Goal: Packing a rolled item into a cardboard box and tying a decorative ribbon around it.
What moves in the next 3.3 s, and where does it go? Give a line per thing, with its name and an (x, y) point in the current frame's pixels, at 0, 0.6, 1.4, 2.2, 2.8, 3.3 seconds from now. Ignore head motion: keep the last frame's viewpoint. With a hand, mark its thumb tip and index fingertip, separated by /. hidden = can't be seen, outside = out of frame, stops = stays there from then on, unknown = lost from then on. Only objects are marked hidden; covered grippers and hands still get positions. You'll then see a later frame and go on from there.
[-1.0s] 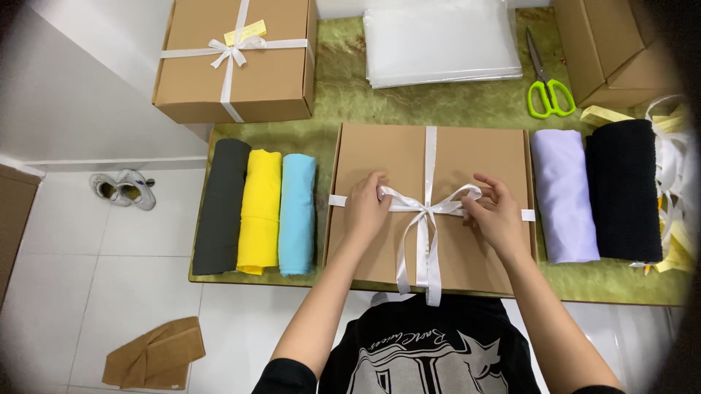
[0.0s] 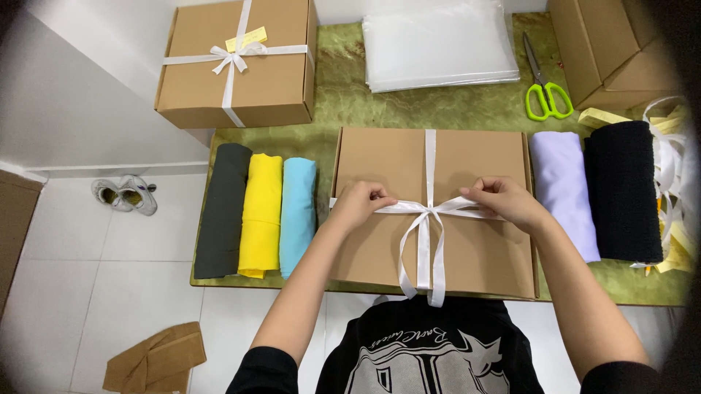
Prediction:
yellow paper tag: hidden hidden hidden hidden (683, 241) outside
left hand: (394, 202)/(390, 201) (382, 198)/(373, 197) (420, 217)/(423, 213) (559, 194)/(563, 191) (641, 203)/(641, 203) (695, 214)/(692, 200)
right hand: (464, 192)/(472, 202) (467, 200)/(471, 201) (441, 245)/(448, 243) (621, 216)/(619, 215) (689, 257)/(700, 257) outside

